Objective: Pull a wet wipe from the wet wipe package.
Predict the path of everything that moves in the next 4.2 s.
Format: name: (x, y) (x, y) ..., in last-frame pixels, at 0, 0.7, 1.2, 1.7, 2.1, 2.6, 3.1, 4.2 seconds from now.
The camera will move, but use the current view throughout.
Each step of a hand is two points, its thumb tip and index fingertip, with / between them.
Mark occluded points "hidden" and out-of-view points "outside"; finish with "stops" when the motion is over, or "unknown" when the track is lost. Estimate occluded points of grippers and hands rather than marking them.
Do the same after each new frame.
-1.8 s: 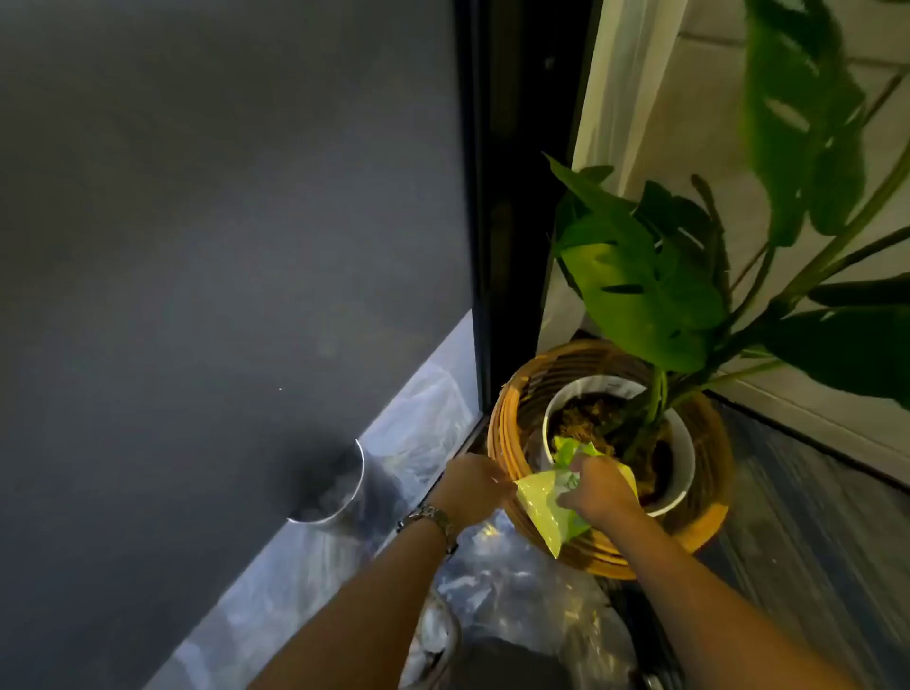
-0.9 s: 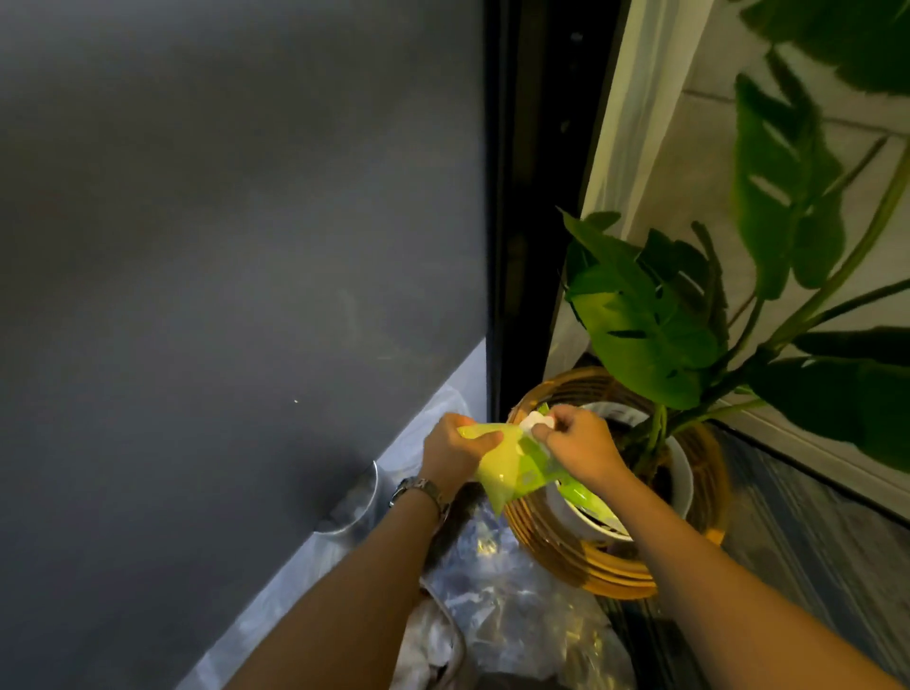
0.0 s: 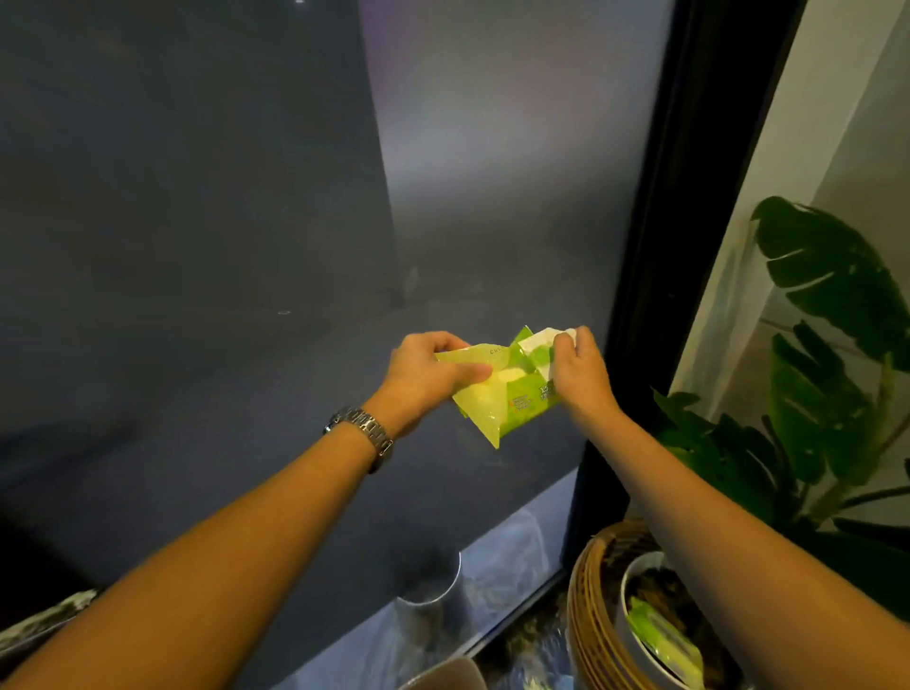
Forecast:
green wet wipe package: (509, 386) (489, 403) (498, 394) (490, 404) (493, 423) (516, 391) (505, 384) (594, 484)
white wet wipe: hidden hidden hidden (477, 358) (428, 352) (422, 459) (462, 462) (521, 529)
left hand: (490, 371)/(478, 360) (496, 377)/(498, 366) (497, 362)/(492, 362) (452, 316)/(452, 329) (421, 262)/(428, 273) (475, 367)/(472, 397) (479, 370)/(496, 377) (571, 489)/(562, 463)
right hand: (561, 339)/(559, 350) (531, 326)/(537, 345) (533, 320)/(538, 339) (539, 339)/(550, 351) (544, 354)/(555, 363) (588, 339)/(588, 352) (526, 371)/(514, 391) (610, 510)/(618, 481)

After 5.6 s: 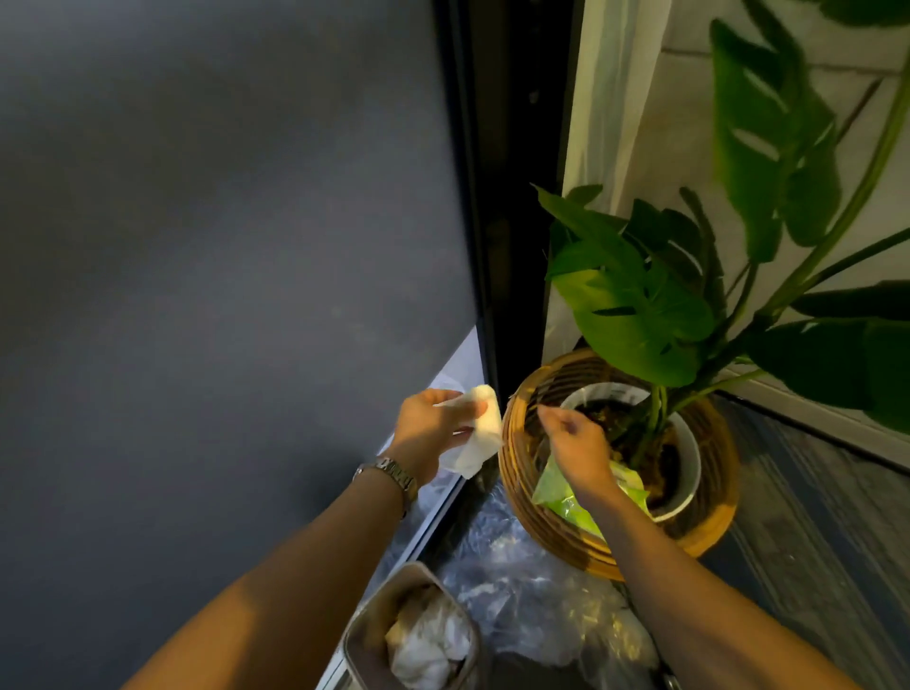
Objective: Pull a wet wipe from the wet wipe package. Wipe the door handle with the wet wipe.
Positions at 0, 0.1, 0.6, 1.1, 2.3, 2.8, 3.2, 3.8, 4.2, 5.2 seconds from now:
white wet wipe: (478, 432) (471, 415) (338, 346) hidden hidden hidden hidden hidden hidden hidden
left hand: (483, 404)/(475, 403) (475, 393)/(465, 393) (243, 267)/(242, 210) unknown
right hand: (543, 415)/(543, 429) (490, 367)/(477, 394) (231, 296)/(265, 290) unknown

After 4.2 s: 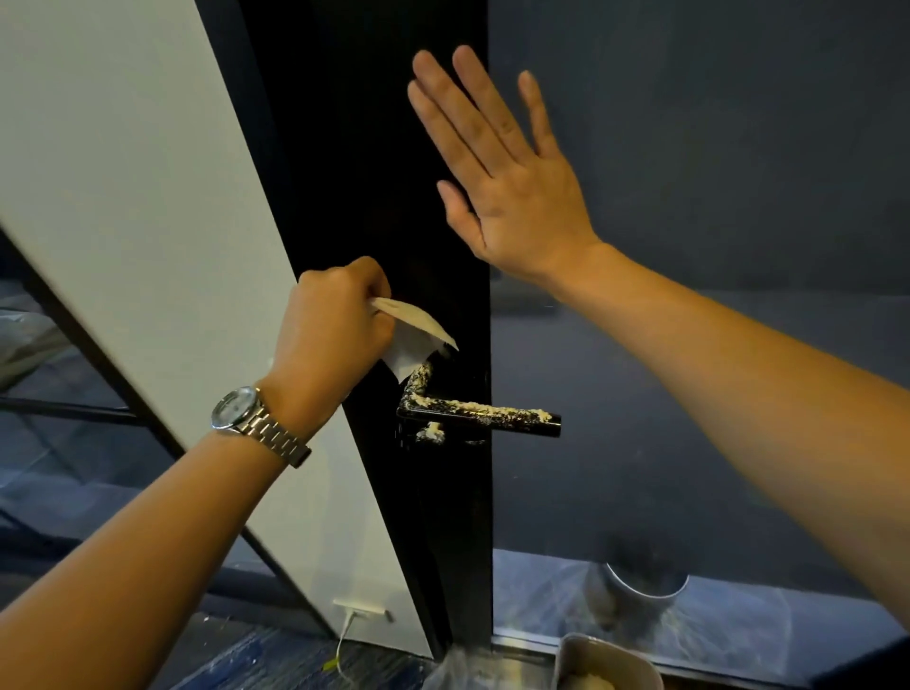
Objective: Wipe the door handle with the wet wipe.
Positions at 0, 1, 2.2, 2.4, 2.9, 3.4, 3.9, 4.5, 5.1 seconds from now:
white wet wipe: (409, 334) (422, 324) (459, 371) (458, 370) (451, 380) (427, 379) (420, 420) (438, 354) (428, 315)
left hand: (371, 298)/(385, 292) (402, 278)/(406, 283) (461, 351)/(454, 365) (459, 350)/(449, 365) (446, 351)/(454, 346) (413, 333)/(407, 356) (383, 378)/(388, 386) (412, 325)/(414, 342) (417, 282)/(407, 286)
right hand: (445, 166)/(428, 81) (450, 170)/(429, 81) (435, 206)/(418, 123) stops

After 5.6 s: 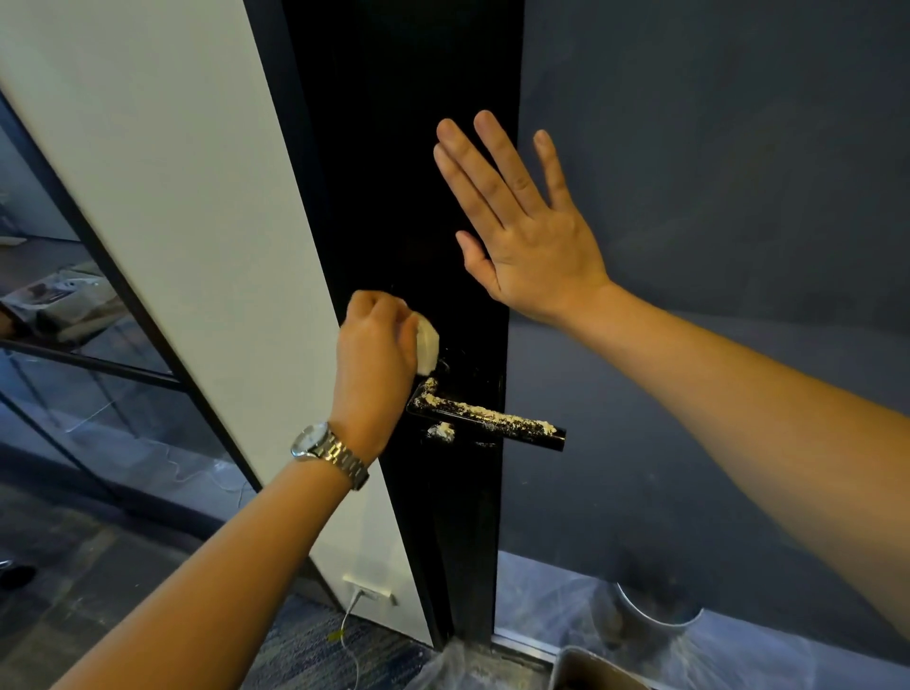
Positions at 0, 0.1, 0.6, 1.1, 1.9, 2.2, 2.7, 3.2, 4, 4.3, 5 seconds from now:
white wet wipe: (425, 346) (424, 349) (429, 366) (444, 371) (432, 377) (430, 376) (424, 374) (419, 384) (426, 375) (465, 378) (435, 426)
left hand: (408, 306)/(404, 303) (409, 317)/(407, 312) (437, 316)/(434, 317) (447, 339)/(444, 337) (450, 362)/(454, 359) (444, 359)/(453, 356) (435, 361)/(443, 356) (454, 358)/(448, 350) (433, 344)/(428, 334) (464, 356)/(477, 349) (430, 340)/(424, 345)

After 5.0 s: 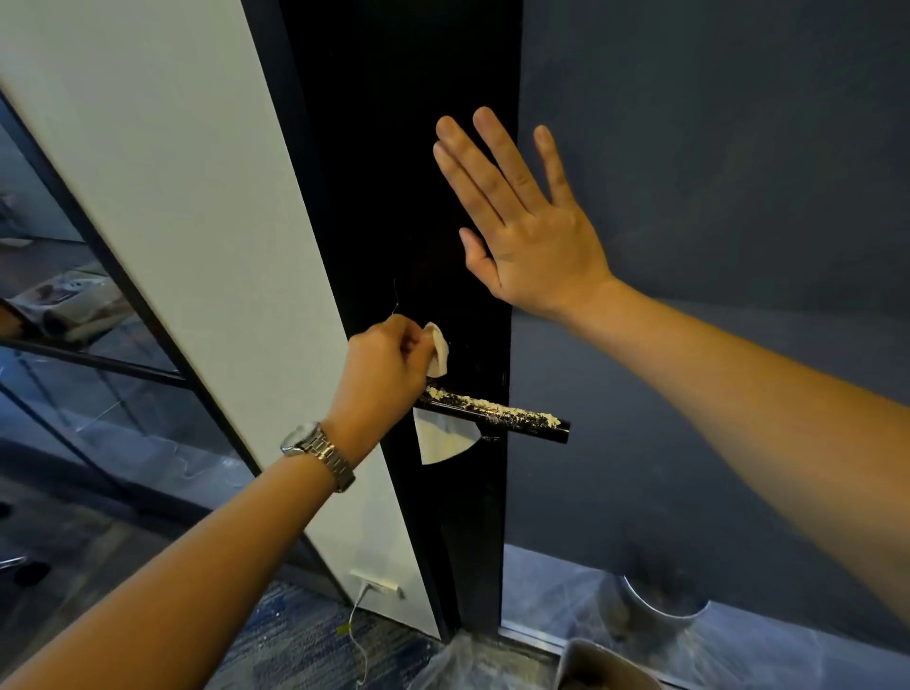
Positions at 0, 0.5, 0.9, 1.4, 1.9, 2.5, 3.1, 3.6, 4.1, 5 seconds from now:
white wet wipe: (438, 420) (409, 387) (464, 376) (437, 371) (409, 416) (405, 416) (410, 421) (432, 442) (458, 396) (471, 387)
left hand: (432, 334)/(426, 340) (438, 318)/(422, 331) (472, 359)/(484, 360) (446, 345)/(471, 342) (449, 366)/(459, 363) (437, 362)/(456, 367) (415, 395)/(445, 379) (443, 395)/(456, 379) (451, 351)/(453, 345) (450, 342)/(458, 329)

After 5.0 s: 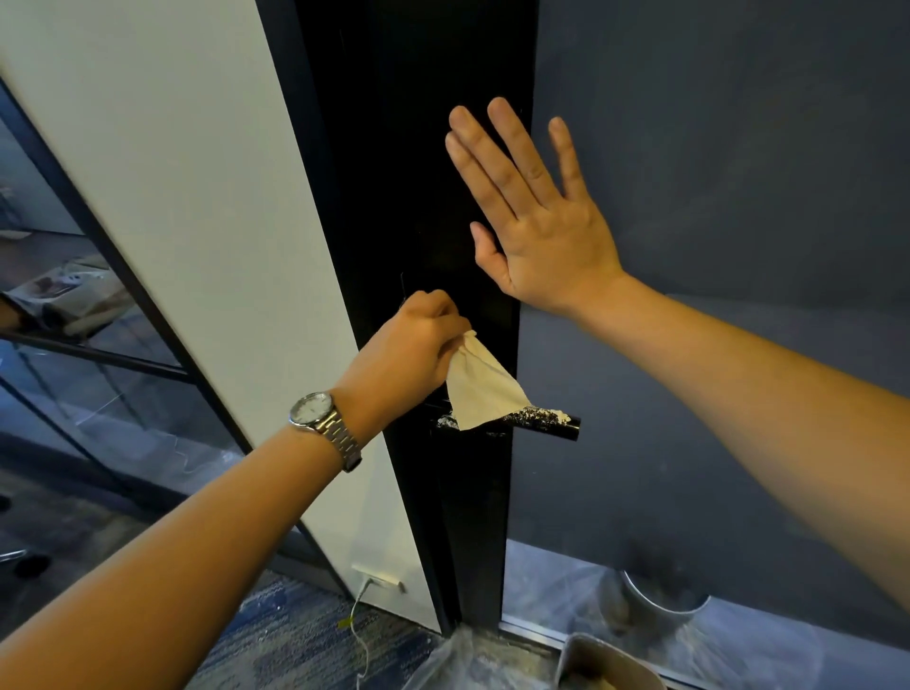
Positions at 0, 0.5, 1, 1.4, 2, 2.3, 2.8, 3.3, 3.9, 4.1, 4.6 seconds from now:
white wet wipe: (479, 383) (465, 371) (455, 366) (451, 359) (452, 357) (479, 373) (430, 322) (468, 331) (451, 340) (445, 344) (430, 351)
left hand: (458, 337)/(466, 324) (425, 329)/(424, 318) (429, 318)/(433, 324) (435, 320)/(423, 324) (441, 321)/(443, 319) (471, 354)/(473, 342) (419, 271)/(387, 297) (471, 337)/(469, 328) (457, 344)/(477, 328) (446, 338)/(464, 329) (425, 329)/(429, 325)

